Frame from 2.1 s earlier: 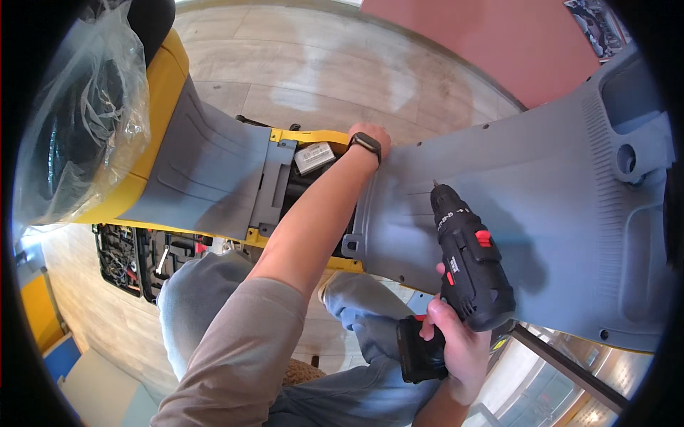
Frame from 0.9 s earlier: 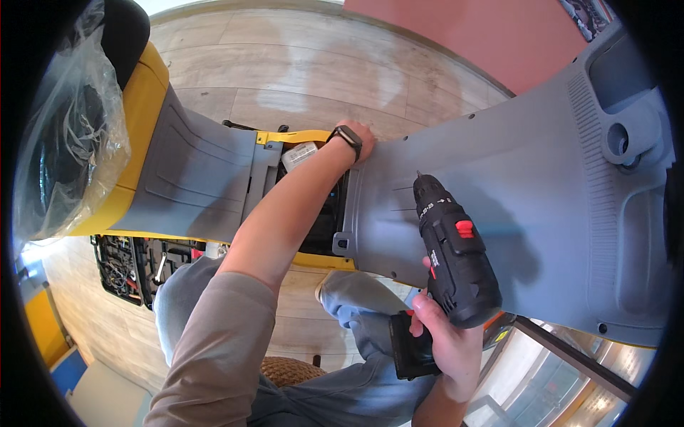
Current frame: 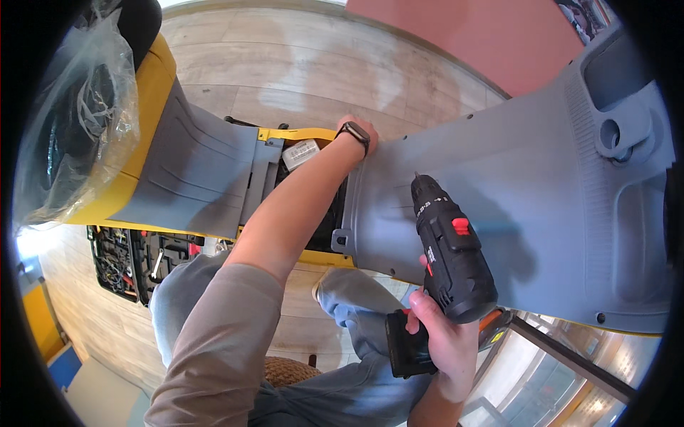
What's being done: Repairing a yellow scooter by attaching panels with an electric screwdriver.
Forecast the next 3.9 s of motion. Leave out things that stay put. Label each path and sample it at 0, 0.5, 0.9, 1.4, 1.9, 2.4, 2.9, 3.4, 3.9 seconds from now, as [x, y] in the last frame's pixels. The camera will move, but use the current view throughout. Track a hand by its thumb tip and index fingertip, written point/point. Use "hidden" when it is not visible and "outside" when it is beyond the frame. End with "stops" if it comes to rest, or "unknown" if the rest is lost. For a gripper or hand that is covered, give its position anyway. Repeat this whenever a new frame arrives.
black cordless electric screwdriver: [449, 262] [452, 265] [445, 261] [453, 263] [422, 285] [426, 279] [387, 308] [438, 310] [431, 321]
left hand: [367, 141]/[362, 140] [360, 136]/[355, 133] [362, 143]/[361, 136] [365, 132]/[350, 134] [181, 247]/[186, 249] [184, 289]/[186, 288] [165, 286]/[168, 284] [295, 294]/[283, 282] [296, 215]/[292, 219]
right hand: [410, 294]/[422, 266] [414, 296]/[421, 295] [406, 295]/[413, 300] [409, 297]/[415, 287] [393, 311]/[392, 277] [407, 298]/[407, 269] [366, 324]/[362, 297] [400, 323]/[404, 310] [394, 345]/[398, 308]

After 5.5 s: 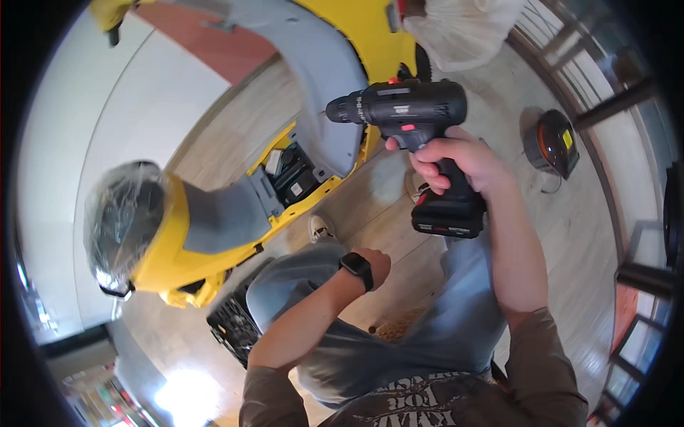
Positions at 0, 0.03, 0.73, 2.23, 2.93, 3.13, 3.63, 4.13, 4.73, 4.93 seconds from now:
black cordless electric screwdriver: [419, 123] [433, 121] [528, 118] [501, 122] [497, 95] [497, 101] [451, 134] [444, 136] [440, 149] [436, 150]
left hand: [378, 271]/[377, 268] [377, 272]/[375, 270] [386, 159]/[375, 134] [418, 129]/[380, 102] [380, 135]/[365, 113] [382, 146]/[366, 119] [387, 138]/[344, 122] [374, 156]/[369, 144] [380, 167]/[367, 155] [374, 161]/[368, 155]
right hand: [418, 148]/[397, 146] [434, 150]/[407, 145] [522, 124]/[506, 120] [499, 131]/[480, 125] [496, 106]/[483, 109] [497, 112]/[486, 115] [461, 147]/[443, 146] [453, 149]/[437, 144] [454, 158]/[440, 158] [451, 159]/[436, 159]

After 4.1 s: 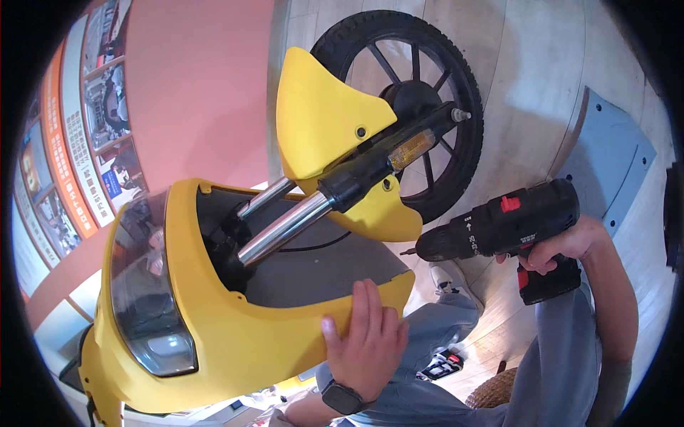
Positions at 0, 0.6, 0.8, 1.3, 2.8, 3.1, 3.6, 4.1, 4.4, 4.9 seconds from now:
black cordless electric screwdriver: [511, 226] [513, 240] [507, 241] [523, 247] [519, 234] [515, 241] [530, 215] [640, 241] hidden hidden
left hand: [395, 323]/[377, 319] [402, 343]/[373, 348] [387, 347]/[375, 346] [402, 354]/[379, 352] [430, 341]/[407, 321] [425, 347]/[408, 323] [429, 352]/[420, 326] [441, 351]/[432, 346] [453, 359]/[448, 350] outside/[421, 422]
right hand: [526, 272]/[497, 256] [534, 273]/[512, 270] [528, 277]/[506, 270] [530, 282]/[517, 272] [549, 272]/[500, 279] [551, 275]/[500, 286] [566, 250]/[515, 264] [656, 264]/[625, 271] unknown

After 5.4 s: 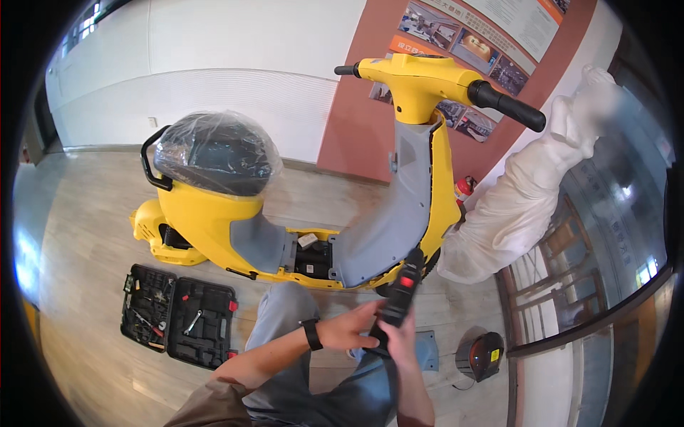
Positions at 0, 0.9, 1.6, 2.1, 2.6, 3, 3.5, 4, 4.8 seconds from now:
black cordless electric screwdriver: [400, 299] [334, 188] [342, 186] [350, 186] [358, 193] [354, 195] [359, 192] stops
left hand: [378, 342]/[391, 308] [339, 197]/[342, 198] [344, 198]/[345, 195] [350, 198]/[350, 184] [357, 204]/[358, 189] [353, 207]/[354, 191] [358, 205]/[358, 189] [359, 204]/[360, 191] [354, 201]/[358, 187]
right hand: [380, 322]/[399, 293] [305, 278]/[305, 266] [313, 281]/[313, 272] stops

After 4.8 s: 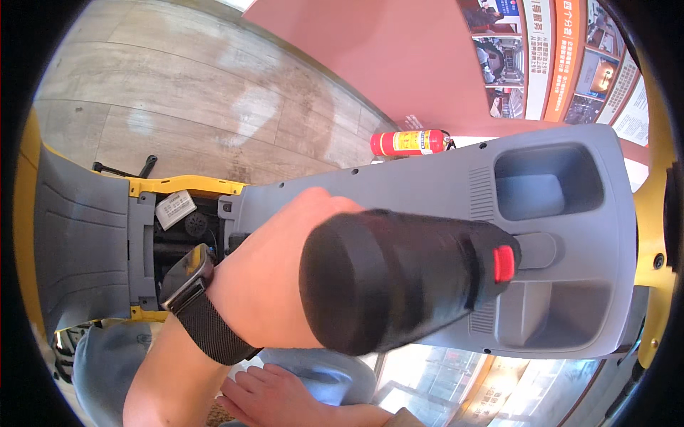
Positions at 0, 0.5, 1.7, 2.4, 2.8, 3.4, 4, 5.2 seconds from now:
black cordless electric screwdriver: [398, 278] [386, 239] [353, 198] [337, 219] [333, 217] [284, 216] [321, 329] [314, 372]
grey plastic bag hook: [535, 251] [535, 251] [535, 251] [535, 251] [535, 251] [535, 251] [535, 251] [492, 227]
left hand: [373, 319]/[394, 252] [390, 309]/[406, 269] [352, 252]/[366, 227] [349, 265]/[356, 246] [348, 268]/[357, 240] [296, 270]/[303, 240] [297, 398]/[309, 309] [489, 229]/[475, 177]
right hand: [227, 405]/[221, 379] [218, 406]/[208, 380] [302, 378]/[297, 367] [286, 379]/[289, 370] [292, 359]/[293, 357] [320, 329]/[316, 328] [278, 385]/[322, 299] [298, 395]/[284, 360]

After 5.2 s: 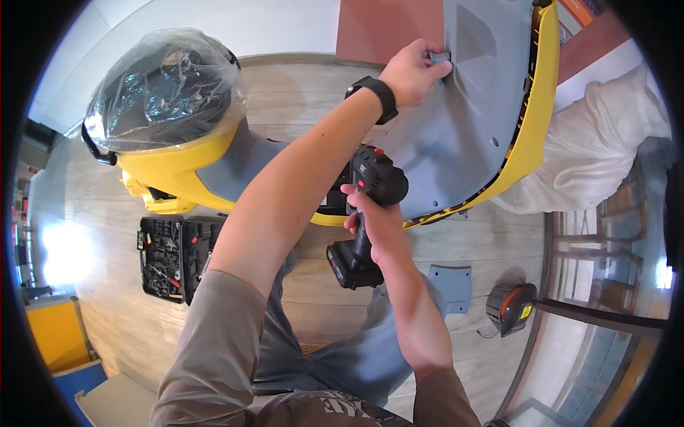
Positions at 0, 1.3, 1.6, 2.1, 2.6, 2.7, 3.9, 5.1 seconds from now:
black cordless electric screwdriver: [372, 192] [355, 183] [353, 144] [353, 116] [338, 103] [344, 100] [380, 88] [376, 78]
left hand: [449, 67]/[436, 54] [433, 60]/[438, 58] [321, 125]/[312, 109] [370, 131]/[374, 126] [355, 120]/[357, 116] [360, 119]/[360, 116] [382, 110]/[383, 89] [380, 98]/[383, 81]
right hand: [352, 198]/[354, 183] [327, 184]/[337, 177] [334, 162]/[377, 129] [342, 146]/[386, 105] [424, 101]/[444, 98] [431, 74]/[441, 73] [445, 83]/[431, 83] [447, 79]/[438, 82]

